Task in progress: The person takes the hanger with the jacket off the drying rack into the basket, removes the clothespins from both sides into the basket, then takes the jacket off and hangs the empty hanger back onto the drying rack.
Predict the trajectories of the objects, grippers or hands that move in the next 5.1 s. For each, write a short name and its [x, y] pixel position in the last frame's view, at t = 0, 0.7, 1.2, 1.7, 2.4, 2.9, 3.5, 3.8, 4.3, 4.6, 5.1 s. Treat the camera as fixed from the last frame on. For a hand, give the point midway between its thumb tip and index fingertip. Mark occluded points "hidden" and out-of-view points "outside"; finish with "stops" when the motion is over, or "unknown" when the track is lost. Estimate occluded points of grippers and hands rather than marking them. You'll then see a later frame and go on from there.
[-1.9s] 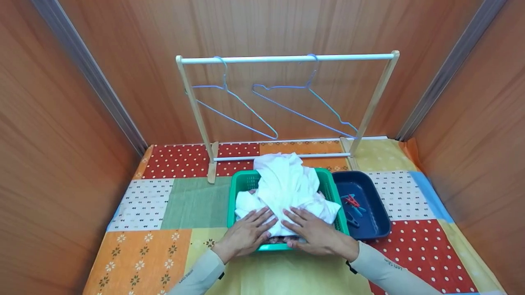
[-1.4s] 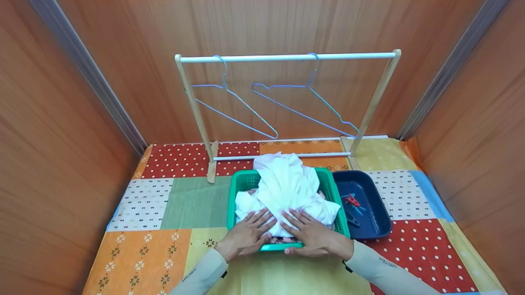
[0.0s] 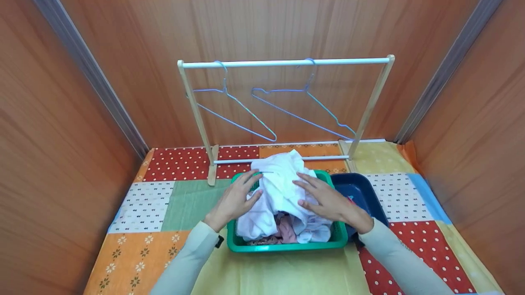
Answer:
left hand: [259, 184] [267, 166] [272, 173] [269, 174] [268, 177] [268, 196] [262, 220] [262, 229] [258, 213] [257, 198] [254, 172]
right hand: [292, 192] [287, 158] [282, 158] [286, 157] [290, 168] [283, 197] [279, 219] unknown

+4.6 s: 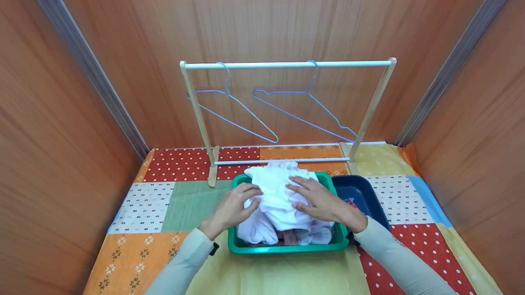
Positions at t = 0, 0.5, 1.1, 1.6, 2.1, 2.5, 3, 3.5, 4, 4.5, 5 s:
white jacket: [284, 200] [285, 202] [286, 202] [286, 203] [286, 201] [285, 201] [285, 199] [287, 197] [288, 204] [287, 211] [284, 210]
left hand: [258, 199] [255, 173] [258, 164] [264, 172] [263, 172] [262, 168] [264, 166] [264, 166] [267, 178] [269, 203] [268, 221]
right hand: [286, 196] [295, 169] [286, 166] [284, 169] [287, 170] [289, 165] [293, 162] [298, 157] [303, 168] [297, 195] [286, 217]

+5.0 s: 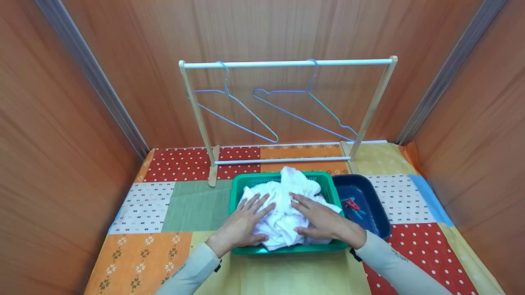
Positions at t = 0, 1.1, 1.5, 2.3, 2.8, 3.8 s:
right hand: [287, 217] [276, 229] [282, 221] [288, 176] [290, 187] unknown

